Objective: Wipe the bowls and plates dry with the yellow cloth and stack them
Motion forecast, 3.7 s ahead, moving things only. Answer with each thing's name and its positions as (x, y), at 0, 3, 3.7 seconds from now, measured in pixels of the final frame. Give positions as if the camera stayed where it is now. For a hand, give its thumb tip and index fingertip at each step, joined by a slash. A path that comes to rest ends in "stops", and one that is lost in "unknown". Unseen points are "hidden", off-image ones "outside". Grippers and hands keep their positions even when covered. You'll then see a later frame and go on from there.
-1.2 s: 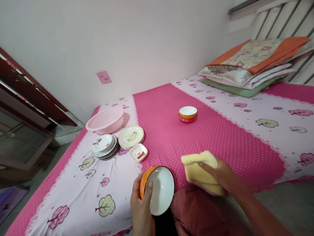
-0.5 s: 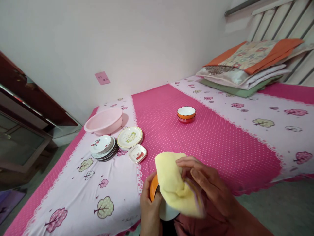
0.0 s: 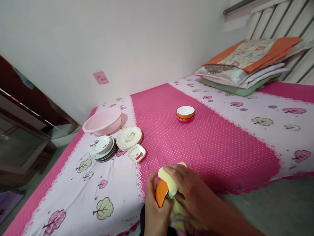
yellow cloth: (173, 189) (168, 178) (188, 151)
orange bowl with white inside: (166, 194) (158, 169) (158, 165)
left hand: (167, 193)/(158, 174) (155, 174)/(145, 161) (150, 165)/(145, 158)
right hand: (176, 190)/(161, 170) (163, 168)/(159, 164) (183, 149)/(187, 140)

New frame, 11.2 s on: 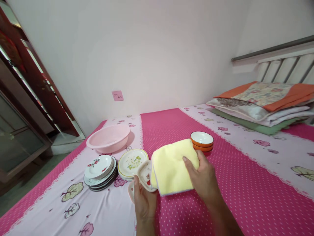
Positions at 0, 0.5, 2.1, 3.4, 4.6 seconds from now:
yellow cloth: (174, 167) (160, 185) (189, 178) (173, 186) (165, 175)
small square dish with red-scarfed bear: (147, 176) (150, 179) (159, 180) (159, 174) hidden
left hand: (136, 174)/(141, 164) (145, 173)/(151, 167) (145, 172)/(151, 166) (163, 176)/(155, 162) (168, 180)/(169, 182)
right hand: (187, 156)/(188, 152) (159, 189)/(155, 166) (194, 159)/(191, 159) (167, 170)/(164, 168) (169, 191)/(165, 179)

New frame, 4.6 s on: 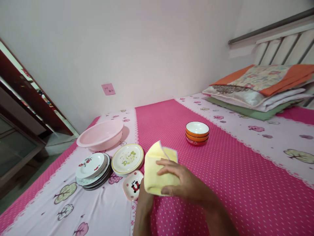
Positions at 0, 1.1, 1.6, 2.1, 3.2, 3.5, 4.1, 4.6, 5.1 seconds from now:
yellow cloth: (158, 170) (167, 185) (172, 194) (162, 186) (159, 185) (172, 179) (170, 174) (174, 171) (172, 174)
small square dish with red-scarfed bear: hidden (154, 177) (156, 182) (147, 169) (145, 167) (160, 176) (157, 163) (162, 164) (166, 181)
left hand: (162, 175)/(163, 177) (156, 173)/(158, 176) (158, 175)/(157, 175) (142, 170)/(140, 165) (135, 169)/(138, 163) (157, 170)/(156, 170) (157, 167)/(156, 166) (157, 167)/(155, 164) (160, 173)/(164, 177)
right hand: (161, 187)/(158, 175) (163, 179)/(157, 164) (157, 177)/(152, 169) (153, 171)/(152, 163) (153, 175)/(151, 163) (167, 171)/(161, 159) (165, 166)/(164, 156) (169, 162)/(169, 154) (171, 174)/(161, 162)

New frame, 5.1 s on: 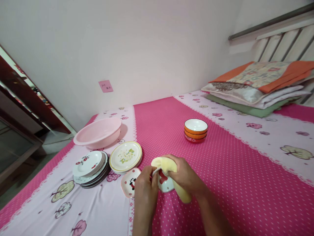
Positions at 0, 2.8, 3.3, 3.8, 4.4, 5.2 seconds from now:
yellow cloth: (170, 172) hidden hidden (163, 165) (165, 168) (165, 169)
small square dish with red-scarfed bear: (163, 179) (206, 149) (209, 150) stops
left hand: (158, 171)/(161, 174) (200, 145)/(197, 147) (204, 155)/(203, 158) (121, 196)/(126, 201) (120, 198)/(126, 200) unknown

